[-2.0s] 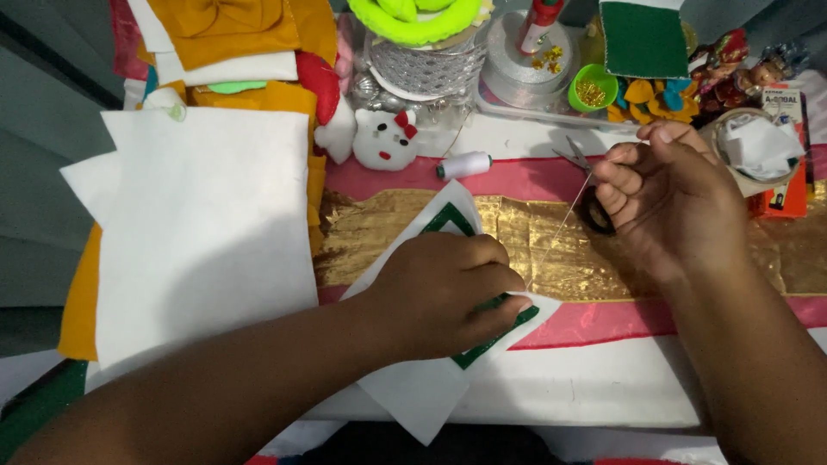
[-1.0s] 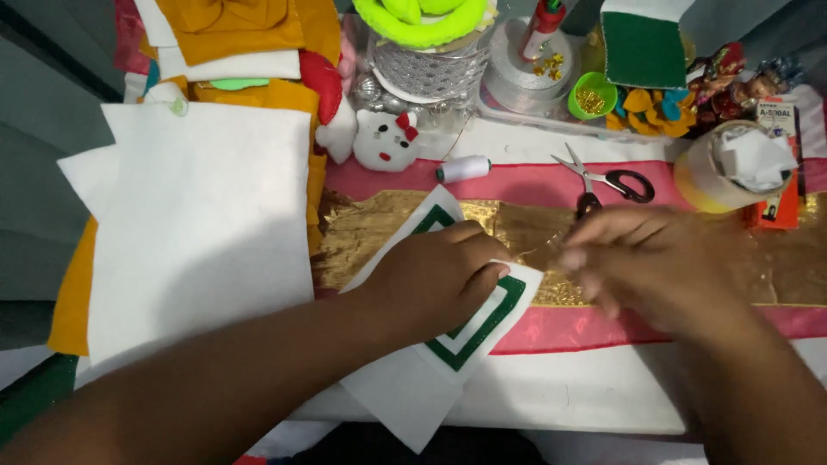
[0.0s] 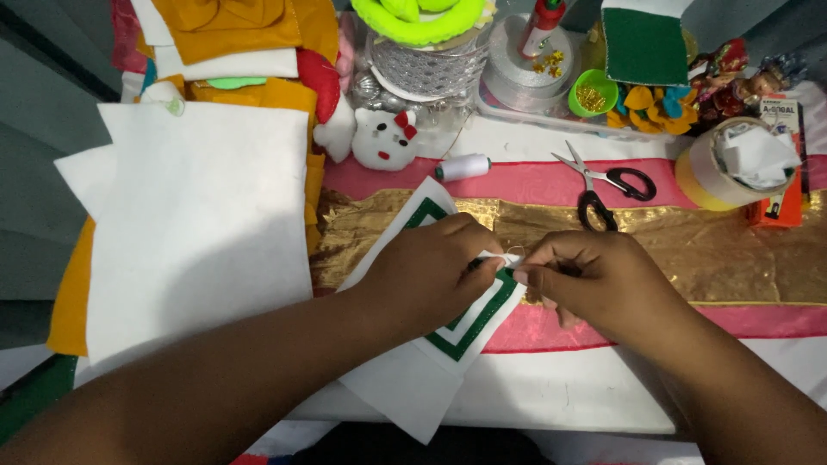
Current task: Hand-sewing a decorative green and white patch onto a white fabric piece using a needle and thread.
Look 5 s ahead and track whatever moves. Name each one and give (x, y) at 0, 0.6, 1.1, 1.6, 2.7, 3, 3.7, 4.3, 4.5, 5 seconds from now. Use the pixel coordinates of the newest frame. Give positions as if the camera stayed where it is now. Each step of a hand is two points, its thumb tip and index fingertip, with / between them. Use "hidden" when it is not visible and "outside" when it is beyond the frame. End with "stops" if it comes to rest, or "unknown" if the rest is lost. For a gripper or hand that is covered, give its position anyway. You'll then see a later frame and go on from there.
white fabric piece with green square patch: (426, 314) (431, 304) (438, 308) (442, 307) (437, 319) stops
sewing needle with white thread: (510, 264) (517, 260) (541, 260) (539, 237) (631, 142) (644, 136) (535, 275) (542, 290) (544, 274) (552, 233)
left hand: (494, 264)/(496, 257) (498, 264)/(498, 256) (509, 277)/(512, 269) (516, 288)/(523, 278) (518, 302)/(525, 291) stops
right hand: (523, 273)/(519, 286) (522, 307)/(525, 266) (514, 300)/(544, 253) (540, 239)/(540, 241) (648, 144)/(644, 143) (661, 140)/(661, 143) (540, 276)/(525, 280) (551, 292)/(541, 292) (551, 277)/(543, 278) (569, 228)/(558, 228)

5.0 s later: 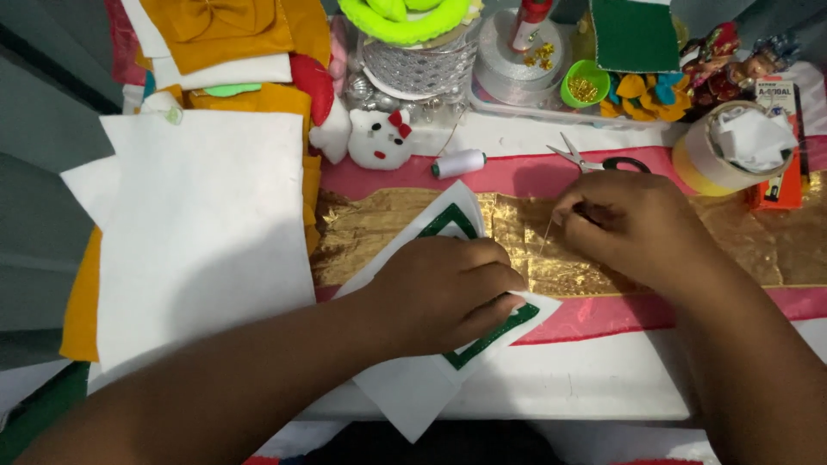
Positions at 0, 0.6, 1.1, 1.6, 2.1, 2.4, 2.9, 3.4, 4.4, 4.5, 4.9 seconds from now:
white fabric piece with green square patch: (437, 314) (439, 295) (497, 312) (481, 311) (483, 306) (487, 300) (474, 303) (469, 318) (445, 319) (447, 325) (442, 328)
sewing needle with white thread: (549, 226) (532, 233) hidden hidden hidden hidden hidden hidden (636, 116) (655, 115) (689, 98)
left hand: (515, 301)/(524, 286) (496, 249)/(506, 242) (469, 213)/(459, 213) (489, 238)/(478, 232) (484, 223)/(489, 228) (479, 211)/(500, 197) (471, 227)/(486, 196) (478, 257)/(488, 235) (485, 266)/(507, 245) (489, 273)/(511, 250) (496, 273)/(514, 262)
right hand: (566, 220)/(555, 221) (544, 246)/(528, 226) (564, 223)/(567, 229) (537, 238)/(533, 228) (546, 235)/(542, 226) (546, 220)/(531, 212) (522, 240)/(512, 220) (500, 257)/(486, 223) (651, 109)/(623, 122) (667, 104)/(637, 108) (692, 96)/(666, 93)

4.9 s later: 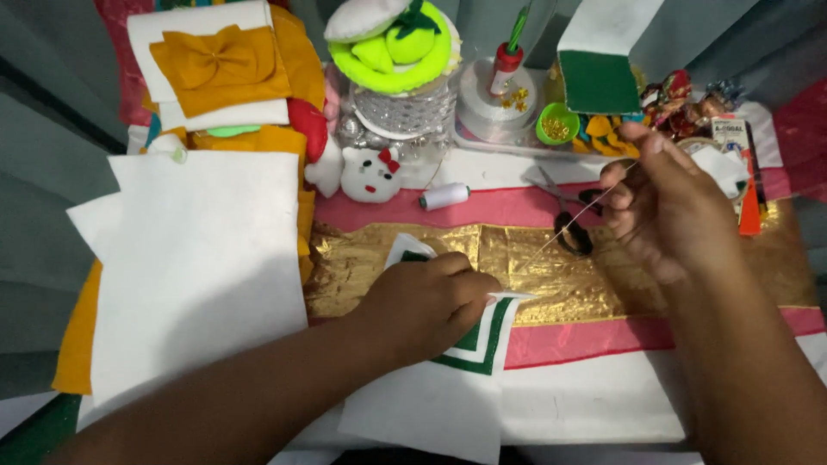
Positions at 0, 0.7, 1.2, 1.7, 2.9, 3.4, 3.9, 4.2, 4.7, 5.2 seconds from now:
white fabric piece with green square patch: (430, 354) (421, 338) (418, 337) (418, 338) (417, 340) (424, 342) (425, 346) (424, 348) (413, 338) (417, 343)
sewing needle with white thread: (645, 139) (487, 272) (490, 270) (489, 272) (499, 284) (508, 253) (585, 218) (561, 224) (524, 268) (517, 280)
left hand: (480, 300)/(497, 288) (471, 262)/(478, 261) (470, 259)/(484, 247) (472, 263)/(481, 250) (474, 272)/(473, 263) (481, 288)/(484, 283) (487, 304)/(497, 292) (486, 307)/(497, 282) (476, 286)/(483, 279) (486, 304)/(495, 287)
right hand: (647, 138)/(626, 134) (497, 284)/(491, 291) (504, 289)/(488, 285) (498, 292)/(487, 289) (491, 304)/(499, 284) (511, 256)/(508, 246) (595, 199)/(587, 208) (571, 221)/(554, 236) (520, 278)/(512, 268) (524, 281)/(519, 288)

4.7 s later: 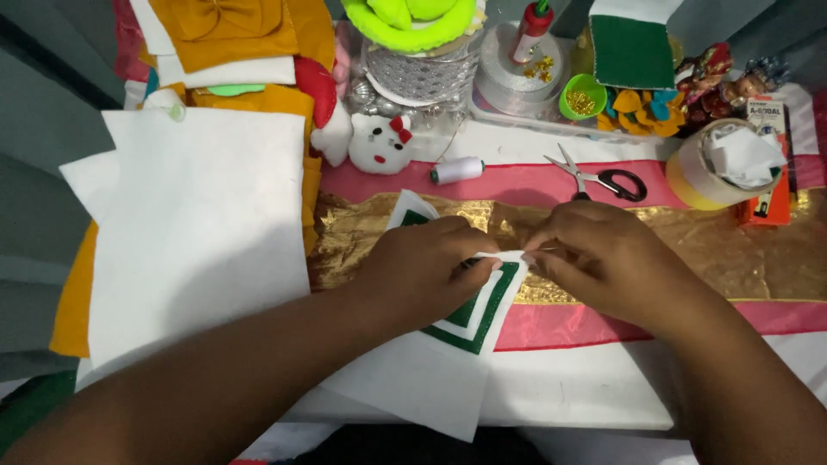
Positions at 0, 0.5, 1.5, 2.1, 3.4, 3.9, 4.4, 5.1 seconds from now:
sewing needle with white thread: (540, 251) (532, 262) (535, 272) (548, 255) (497, 284) (502, 257) stops
left hand: (489, 267)/(496, 260) (498, 286)/(508, 269) (503, 293)/(509, 280) (505, 293)/(510, 284) (484, 239)/(486, 245) (491, 245)/(489, 243) (491, 246)/(486, 251) (493, 266)/(480, 264)
right hand: (536, 260)/(528, 250) (539, 264)/(533, 271) (542, 281)/(532, 279) (561, 256)/(538, 249) (506, 299)/(501, 318) (497, 273)/(484, 280) (501, 274)/(485, 280) (508, 249)/(497, 274)

